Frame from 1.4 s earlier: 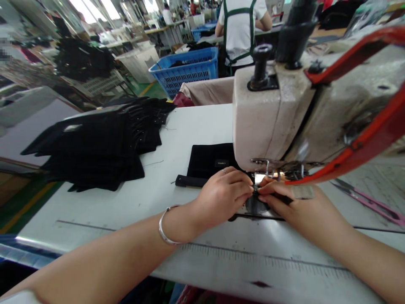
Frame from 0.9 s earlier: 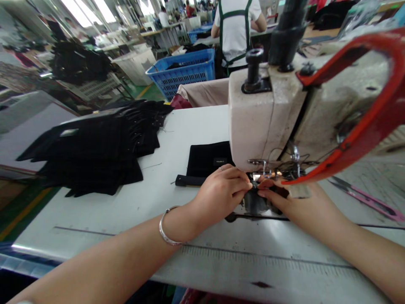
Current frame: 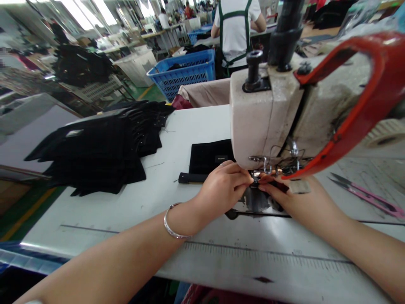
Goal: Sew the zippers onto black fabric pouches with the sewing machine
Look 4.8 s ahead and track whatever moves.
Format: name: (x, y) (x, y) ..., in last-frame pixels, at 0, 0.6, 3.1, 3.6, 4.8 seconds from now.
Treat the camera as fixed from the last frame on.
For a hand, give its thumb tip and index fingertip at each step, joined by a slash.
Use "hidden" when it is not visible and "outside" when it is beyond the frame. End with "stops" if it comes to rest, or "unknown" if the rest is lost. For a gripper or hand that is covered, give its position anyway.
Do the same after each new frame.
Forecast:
black zippered fabric pouch: (85, 138) (85, 138) (9, 111) (212, 267) outside
left hand: (249, 180)/(254, 185) (250, 180)/(254, 183) (12, 116)/outside outside/(212, 249) unknown
right hand: (266, 184)/(258, 184) (265, 183)/(259, 183) (232, 240)/(228, 224) outside/(211, 261) outside

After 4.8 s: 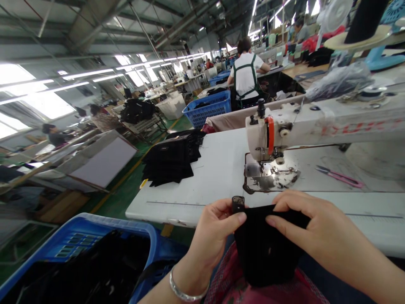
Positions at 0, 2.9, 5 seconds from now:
black zippered fabric pouch: (267, 245) (242, 182) (241, 180)
left hand: (251, 217)/(247, 207) (259, 164)/(261, 160) (254, 175)/(264, 175)
right hand: (269, 217)/(278, 224) (267, 183)/(258, 177) (285, 177)/(278, 172)

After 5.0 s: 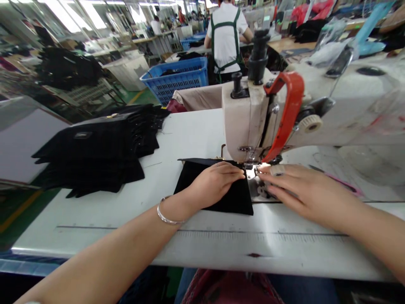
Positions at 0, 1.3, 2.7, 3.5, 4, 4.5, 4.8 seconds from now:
black zippered fabric pouch: (215, 187) (214, 188) (212, 181) (214, 173) stops
left hand: (233, 180)/(247, 179) (232, 181)/(247, 179) (242, 201)/(250, 193) (243, 189)/(247, 183) (242, 188)/(248, 187) (241, 192)/(249, 191) (244, 190)/(245, 187)

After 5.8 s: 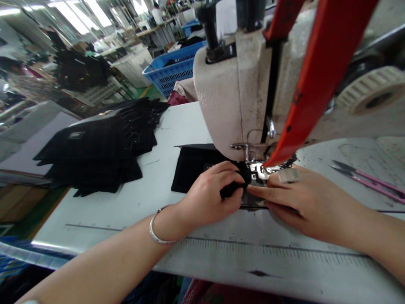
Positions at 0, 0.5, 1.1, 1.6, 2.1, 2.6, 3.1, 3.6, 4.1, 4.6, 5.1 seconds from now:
black zippered fabric pouch: (209, 171) (210, 170) (211, 171) (211, 171) (212, 170) (211, 171) (210, 171) (210, 170) (208, 156) (207, 150) (204, 154)
left hand: (241, 188)/(246, 184) (244, 185)/(248, 186) (244, 191)/(249, 188) (248, 195)/(254, 198) (244, 198)/(254, 202) (247, 197)/(254, 199) (247, 199)/(255, 200) (243, 207)/(252, 205) (243, 187)/(250, 183) (241, 171)/(247, 173) (241, 169)/(246, 171)
right hand: (270, 201)/(247, 190) (269, 201)/(248, 193) (299, 181)/(296, 183) (270, 210)/(255, 207) (270, 209)/(259, 210) (276, 205)/(259, 205) (272, 206)/(255, 204) (271, 212)/(254, 205) (264, 195)/(253, 185) (262, 188)/(251, 178) (263, 192)/(253, 183)

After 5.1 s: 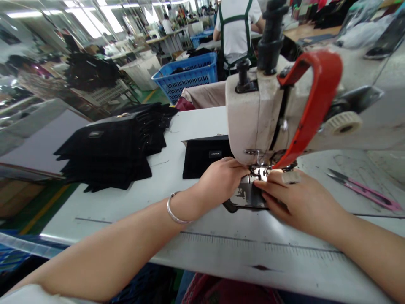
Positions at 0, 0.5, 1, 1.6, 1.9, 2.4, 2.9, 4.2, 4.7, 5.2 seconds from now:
black zippered fabric pouch: (212, 157) (225, 225) (229, 227) (230, 222) (235, 214) (228, 204) (231, 216) (235, 215) stops
left hand: (246, 173)/(250, 175) (237, 183)/(247, 180) (235, 189)/(256, 184) (237, 183)/(254, 179) (238, 275)/(236, 202) (210, 226)/(205, 190) (245, 294)/(259, 265) (257, 268)/(267, 266) (259, 274)/(273, 277) (253, 278)/(267, 275)
right hand: (265, 194)/(256, 186) (268, 196)/(254, 188) (268, 201)/(256, 193) (271, 201)/(255, 192) (277, 204)/(261, 199) (259, 201)/(260, 189) (261, 264)/(259, 245) (284, 290)/(272, 280) (291, 298)/(277, 288) (286, 293)/(273, 283)

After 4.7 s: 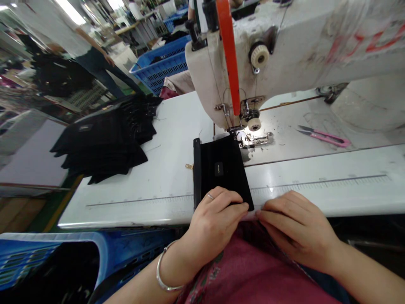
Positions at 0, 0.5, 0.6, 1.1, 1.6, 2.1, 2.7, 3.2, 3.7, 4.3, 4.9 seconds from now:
black zippered fabric pouch: (220, 173) (220, 172) (221, 171) (221, 171) (221, 171) (221, 175) (219, 171) (213, 147) (210, 132) (206, 119) (203, 159)
left hand: (243, 209)/(253, 209) (238, 213)/(249, 209) (239, 215)/(250, 207) (240, 215)/(250, 209) (242, 219)/(251, 214) (234, 178)/(239, 158) (234, 171)/(241, 153) (231, 181)/(240, 178) (229, 158)/(237, 159) (226, 139)/(231, 145) (228, 152)/(233, 148)
right hand: (268, 222)/(256, 216) (263, 219)/(254, 214) (263, 218)/(254, 214) (263, 219)/(255, 213) (264, 216)/(251, 210) (264, 219)/(248, 215) (259, 207)/(246, 205) (249, 182)/(237, 178) (245, 160)/(237, 158) (245, 152)/(238, 146) (248, 155)/(239, 152)

